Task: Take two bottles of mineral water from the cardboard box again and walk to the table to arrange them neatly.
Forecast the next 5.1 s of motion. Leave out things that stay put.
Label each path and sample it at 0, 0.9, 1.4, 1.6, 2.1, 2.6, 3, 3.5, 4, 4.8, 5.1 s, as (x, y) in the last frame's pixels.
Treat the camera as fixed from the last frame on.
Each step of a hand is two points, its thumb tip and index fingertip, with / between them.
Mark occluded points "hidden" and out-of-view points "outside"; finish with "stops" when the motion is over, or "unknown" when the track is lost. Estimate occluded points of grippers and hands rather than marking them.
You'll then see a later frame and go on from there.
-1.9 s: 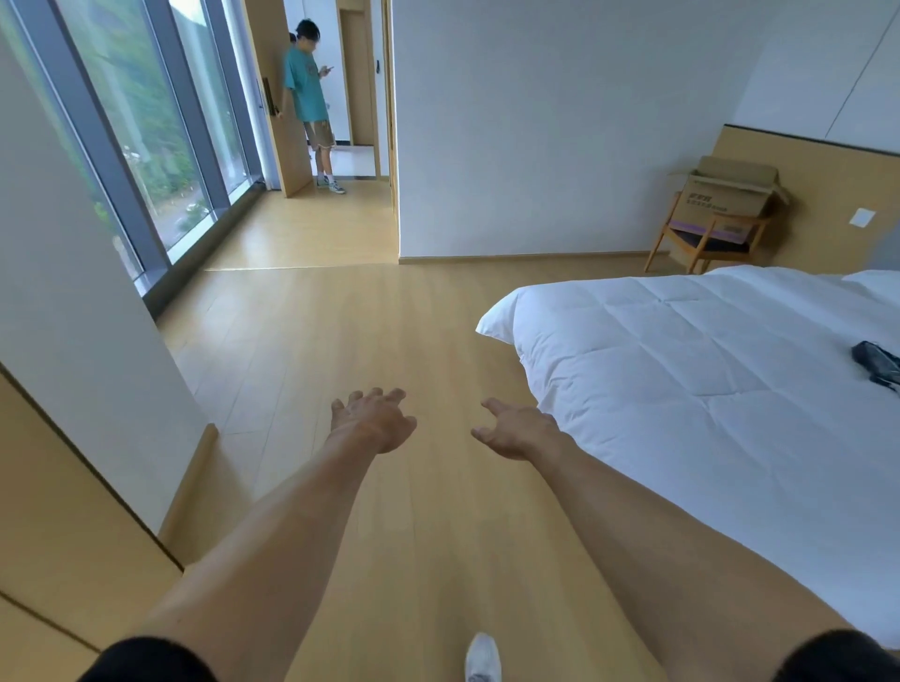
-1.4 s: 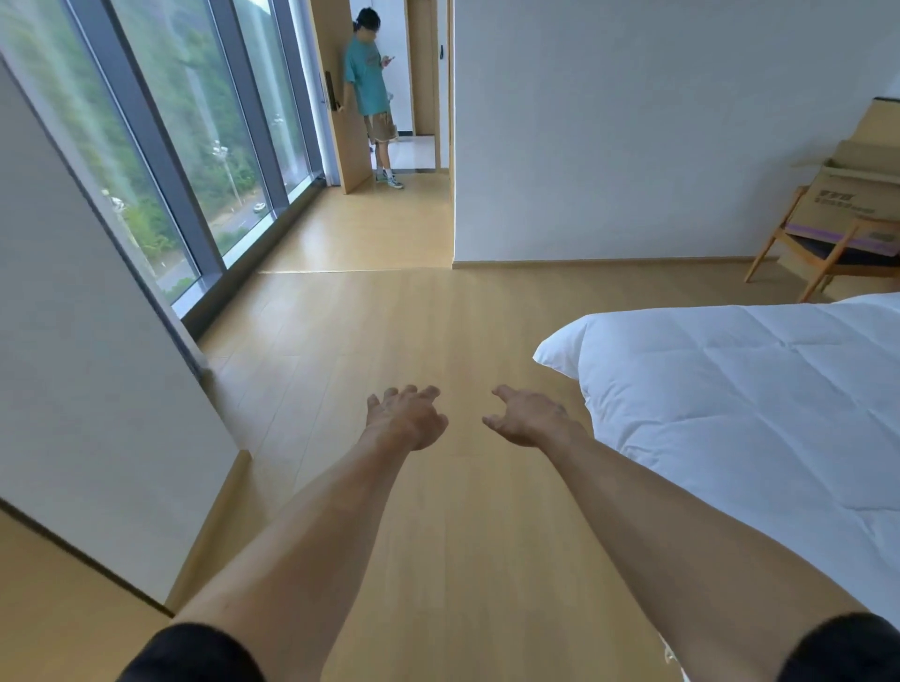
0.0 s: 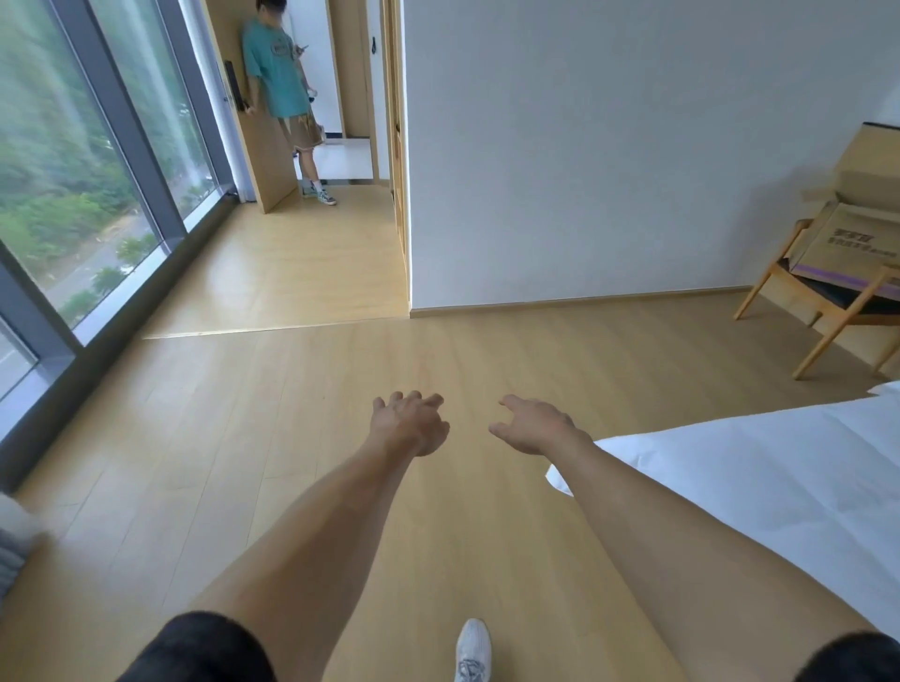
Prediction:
left hand: (441, 419)/(436, 398) (520, 276)/(519, 270) (563, 220)/(567, 219) (585, 220)/(590, 218) (653, 219)/(658, 218) (730, 225)/(735, 225) (784, 229)/(787, 231) (834, 222)/(838, 226) (892, 203)/(893, 203) outside outside
right hand: (491, 423)/(503, 400) (543, 288)/(555, 286) (581, 238)/(595, 241) (602, 234)/(618, 236) (672, 231)/(688, 235) (743, 235)/(761, 241) (798, 236)/(815, 242) (849, 226)/(864, 233) outside outside outside

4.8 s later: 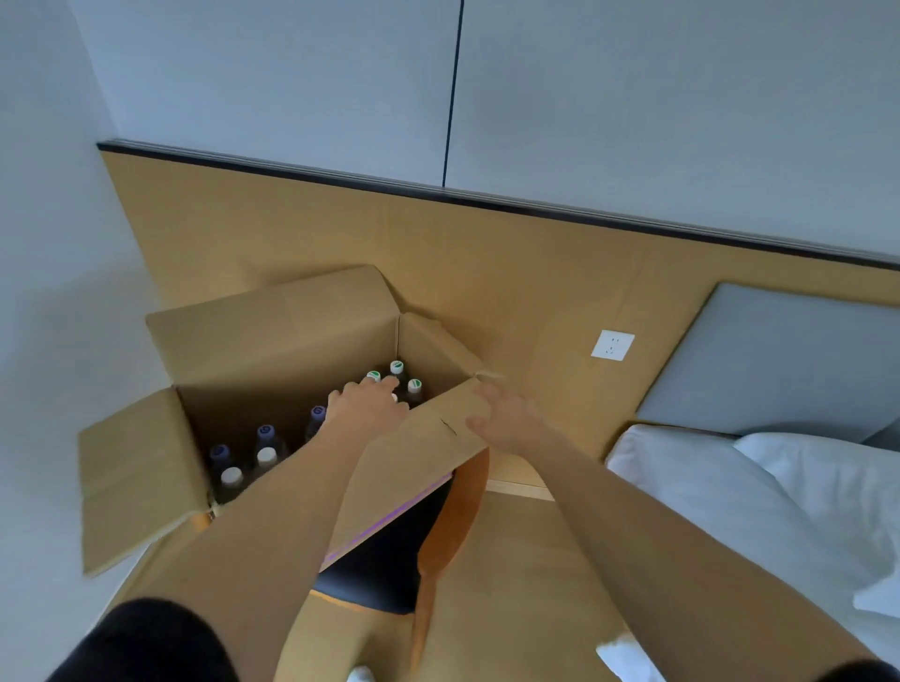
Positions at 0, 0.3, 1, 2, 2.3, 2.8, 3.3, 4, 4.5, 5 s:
clear water bottle with white cap and red-white label: (267, 468) (267, 468) (267, 468) (296, 454) (298, 454) (304, 428) (299, 349) (309, 358) (317, 367) (339, 367)
clear water bottle with white cap and red-white label: hidden (386, 414) (386, 414) (375, 413) (378, 418) (378, 404) (353, 350) (348, 350) (356, 351) (374, 343)
left hand: (402, 402)/(393, 386) (352, 373)/(345, 361) (275, 445)/(273, 437) (286, 450)/(288, 439) (304, 459)/(289, 443) (311, 432)/(294, 424) (299, 343)/(291, 332) (296, 308)/(307, 331) (325, 322)/(323, 342) (319, 313)/(328, 347)
right hand: (469, 416)/(475, 392) (407, 368)/(417, 351) (378, 391)/(370, 379) (380, 424)/(374, 414) (388, 430)/(375, 416) (384, 418)/(376, 400) (353, 346)/(347, 335) (335, 303)/(325, 335) (338, 303)/(327, 340) (350, 325)/(342, 339)

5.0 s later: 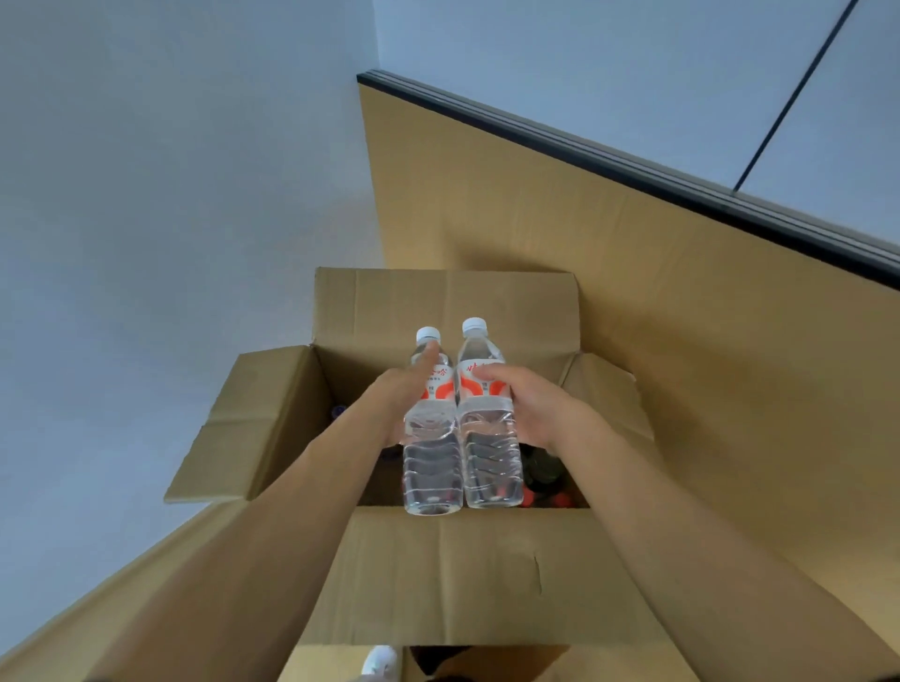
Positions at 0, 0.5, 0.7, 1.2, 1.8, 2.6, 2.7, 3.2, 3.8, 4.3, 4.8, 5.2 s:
clear water bottle with white cap and red-white label: (432, 425) (305, 491) (196, 559) outside hidden hidden hidden hidden hidden hidden hidden hidden
clear water bottle with white cap and red-white label: (487, 416) (364, 454) (269, 502) outside hidden hidden hidden hidden hidden hidden hidden hidden
left hand: (442, 344)/(442, 385) (308, 436)/(306, 439) (187, 498)/(200, 505) outside unknown
right hand: (470, 376)/(461, 382) (324, 416)/(321, 434) (213, 471)/(208, 500) outside unknown

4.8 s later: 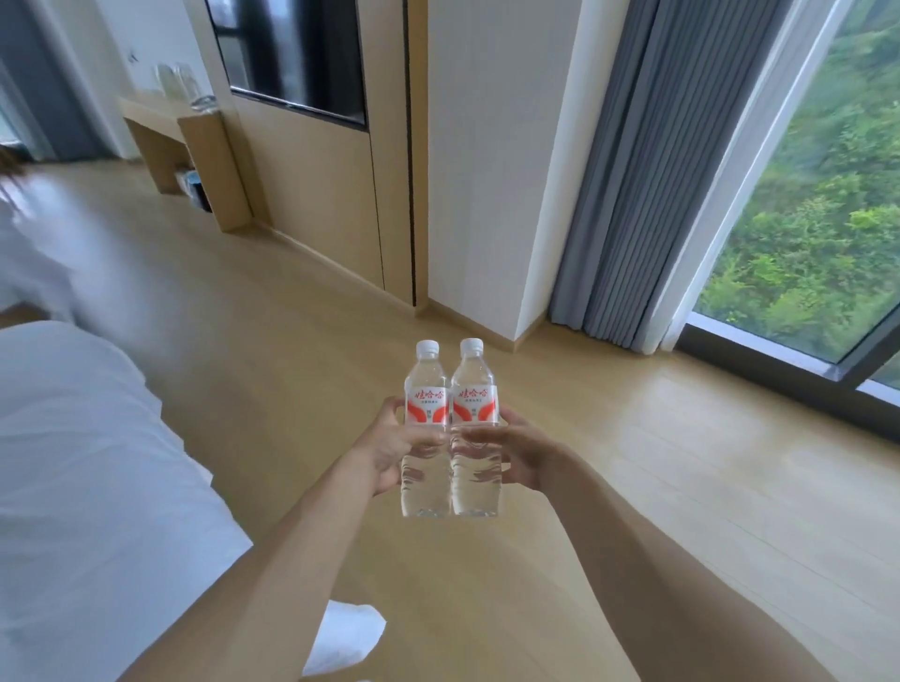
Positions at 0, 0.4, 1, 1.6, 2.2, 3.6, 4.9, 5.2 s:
clear water bottle with white cap and red-white label: (426, 430) (364, 350) (286, 279) (262, 219) (217, 202) (133, 142) (68, 122) (64, 111)
clear water bottle with white cap and red-white label: (475, 429) (401, 341) (318, 272) (286, 216) (239, 199) (152, 143) (88, 122) (82, 111)
left hand: (450, 445)/(425, 405) (385, 348)/(363, 335) (304, 273)/(284, 268) (278, 209)/(257, 215) (229, 195)/(213, 200) (142, 135)/(127, 140) (74, 115)/(64, 118) (71, 105)/(59, 107)
right hand: (454, 439)/(462, 414) (384, 347)/(390, 338) (307, 275)/(309, 273) (279, 217)/(275, 220) (234, 200)/(231, 202) (145, 140)/(146, 148) (79, 118)/(85, 124) (73, 106)/(80, 115)

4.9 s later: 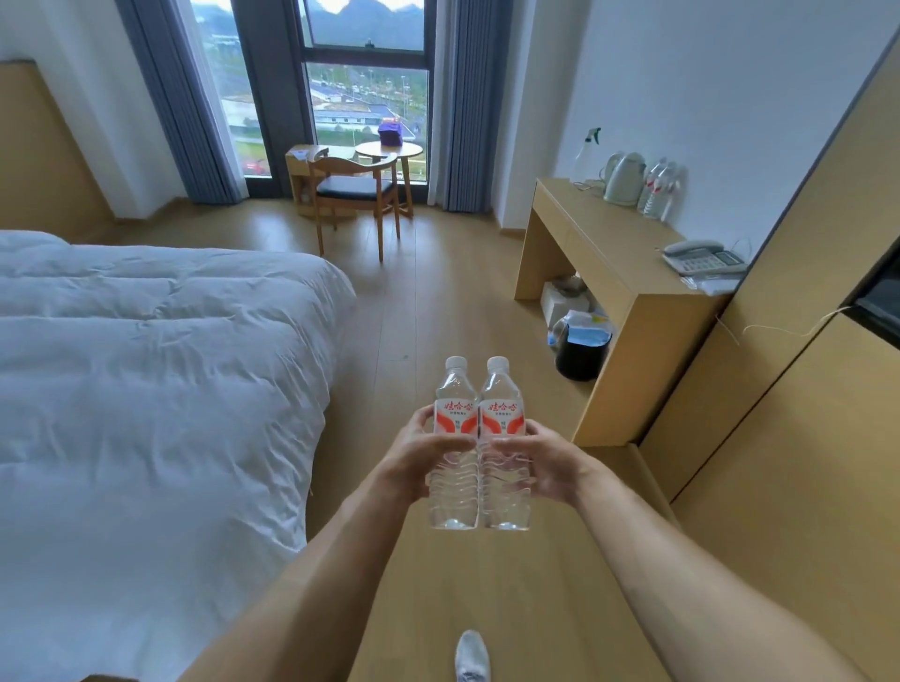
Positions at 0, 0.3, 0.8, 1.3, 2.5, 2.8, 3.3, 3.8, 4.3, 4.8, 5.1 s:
clear water bottle with white cap and red-white label: (454, 446) (467, 352) (484, 294) (467, 234) (498, 175) (525, 172) (568, 171) (609, 182) (637, 186) (645, 187) (646, 193)
clear water bottle with white cap and red-white label: (503, 446) (504, 354) (513, 300) (492, 241) (515, 182) (541, 182) (579, 176) (619, 187) (647, 194) (654, 202) (654, 204)
left hand: (480, 448)/(452, 407) (489, 349)/(462, 328) (500, 291)/(478, 278) (478, 230)/(465, 224) (505, 173)/(498, 169) (531, 172)/(529, 167) (571, 170)/(577, 166) (607, 184)/(618, 180) (631, 193)/(645, 183) (638, 197)/(656, 180) (639, 199)/(656, 187)
right hand: (488, 449)/(493, 429) (493, 352)/(493, 348) (504, 297)/(507, 297) (483, 236)/(489, 240) (508, 178)/(512, 181) (535, 179)/(541, 182) (571, 171)/(584, 177) (610, 184)/(625, 186) (633, 196)/(654, 193) (640, 206)/(659, 199) (641, 206)/(661, 203)

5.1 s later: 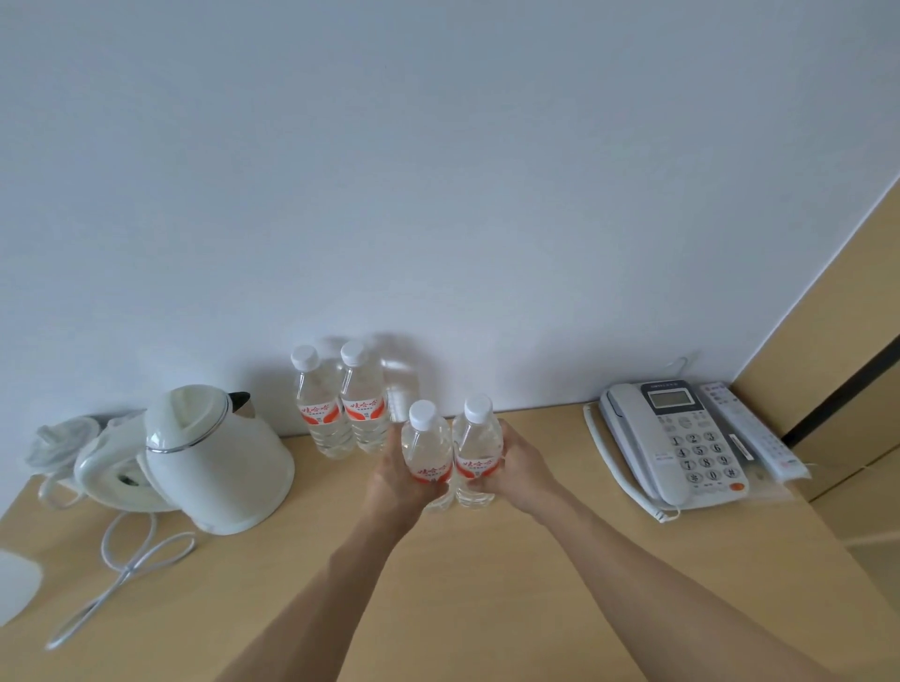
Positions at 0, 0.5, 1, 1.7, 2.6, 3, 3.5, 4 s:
clear water bottle with white cap and red-white label: (429, 458) (429, 466) (413, 412) (407, 398) (405, 396) (404, 398) (402, 400) (399, 416)
clear water bottle with white cap and red-white label: (477, 453) (474, 456) (475, 454) (473, 448) (446, 392) (444, 394) (444, 394) (439, 407)
left hand: (448, 485)/(420, 424) (443, 439)/(434, 396) (419, 386)/(414, 352) (410, 366)/(408, 335) (397, 349)/(389, 337) (396, 349)/(388, 335) (403, 347)/(392, 347) (496, 327)/(484, 312)
right hand: (469, 489)/(475, 434) (471, 461)/(471, 418) (473, 462)/(478, 412) (467, 452)/(484, 408) (445, 396)/(461, 359) (444, 367)/(460, 357) (445, 357)/(465, 345) (531, 343)/(546, 345)

